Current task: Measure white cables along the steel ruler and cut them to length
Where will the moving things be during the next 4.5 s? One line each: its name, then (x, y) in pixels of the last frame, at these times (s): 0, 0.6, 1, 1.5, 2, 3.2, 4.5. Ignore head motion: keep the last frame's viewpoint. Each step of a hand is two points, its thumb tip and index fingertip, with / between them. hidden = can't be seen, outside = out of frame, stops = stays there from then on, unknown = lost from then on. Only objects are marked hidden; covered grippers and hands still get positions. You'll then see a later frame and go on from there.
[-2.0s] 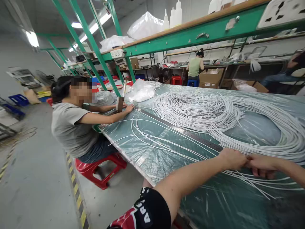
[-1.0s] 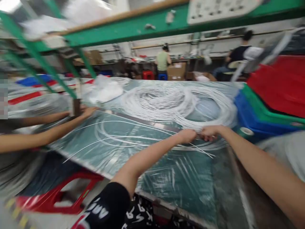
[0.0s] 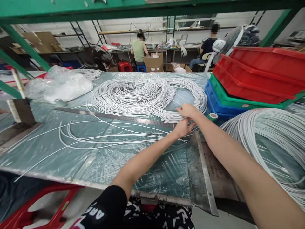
bunch of cut white cables: (119, 139) (115, 135) (102, 140) (95, 148) (39, 186) outside outside
left hand: (193, 124)/(192, 120) (173, 135)/(174, 131) (174, 136)/(173, 132) (176, 139)/(174, 134) (168, 119)/(169, 126) (156, 128)/(156, 142) (148, 119)/(150, 125)
right hand: (176, 108)/(182, 111) (177, 108)/(179, 109) (179, 100)/(181, 103) (194, 139)/(197, 142) (163, 125)/(160, 129) (148, 116)/(148, 123) (143, 123)/(149, 132)

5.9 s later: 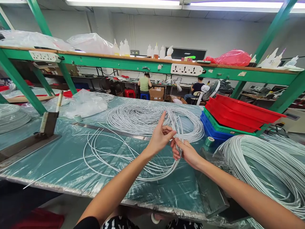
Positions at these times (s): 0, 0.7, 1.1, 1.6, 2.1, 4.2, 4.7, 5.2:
bunch of cut white cables: (141, 174) (145, 176) (148, 176) (146, 177) (144, 181) hidden (191, 132) (195, 135)
left hand: (177, 132)/(165, 112) (178, 135)/(179, 125) (180, 133)/(180, 131) (176, 129)/(173, 133) (164, 116)/(169, 122) unknown
right hand: (175, 137)/(172, 147) (176, 137)/(173, 146) (174, 138)/(174, 148) (174, 141)/(170, 151) (169, 147)/(172, 158) unknown

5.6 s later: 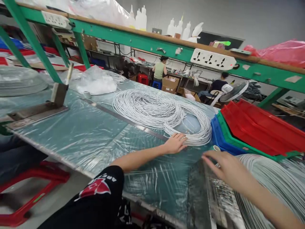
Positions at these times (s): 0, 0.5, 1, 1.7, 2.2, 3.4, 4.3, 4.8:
single white cable: hidden outside (10, 125) (118, 146) (123, 155) (128, 156) stops
left hand: (186, 146)/(186, 139) (74, 145)/(81, 141) (41, 169)/(50, 152) (184, 182)/(179, 181) (193, 194)/(189, 196) (194, 196)/(193, 199) stops
right hand: (203, 157)/(202, 157) (191, 138)/(197, 144) (190, 141)/(195, 144) (194, 139)/(195, 142) (193, 139)/(195, 141) (192, 139)/(194, 140) stops

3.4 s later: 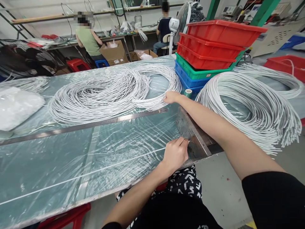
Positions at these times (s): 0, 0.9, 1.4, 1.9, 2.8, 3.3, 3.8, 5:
single white cable: (93, 172) (93, 171) (91, 170) (79, 176) (59, 184) (3, 205) (31, 170) (90, 127)
left hand: (185, 144)/(186, 146) (185, 143)/(186, 147) (185, 144)/(186, 147) (185, 145)/(186, 147) (184, 146)/(183, 149) (170, 144)/(177, 140) (60, 140)/(63, 143) (4, 130)/(8, 131)
right hand: (164, 100)/(167, 100) (165, 102)/(167, 100) (165, 103)/(167, 100) (165, 104)/(168, 103) (161, 104)/(165, 106) (132, 147)/(139, 150) (161, 97)/(166, 100) (172, 104)/(173, 107)

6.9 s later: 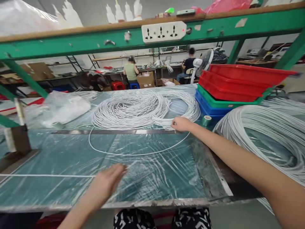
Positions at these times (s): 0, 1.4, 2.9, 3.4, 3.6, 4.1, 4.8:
single white cable: (52, 176) (106, 172) (93, 174) (104, 175) (86, 176) (84, 196) (62, 210)
left hand: (121, 174)/(125, 172) (200, 174)/(201, 177) (197, 179)/(201, 176) (196, 179)/(198, 177) (196, 178)/(199, 178) (197, 170)/(199, 173) (167, 155)/(166, 150)

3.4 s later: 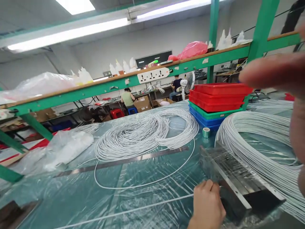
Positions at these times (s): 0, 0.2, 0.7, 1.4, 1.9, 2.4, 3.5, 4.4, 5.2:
single white cable: (119, 212) (102, 215) outside outside (146, 191) (148, 174) (143, 185) stops
left hand: (216, 199)/(218, 197) (216, 198)/(218, 197) (214, 187)/(217, 191) (180, 175)/(178, 169) (136, 200)/(139, 199) (73, 204)/(74, 207) (113, 177)/(116, 176) (169, 174)/(170, 176) (167, 170)/(168, 172)

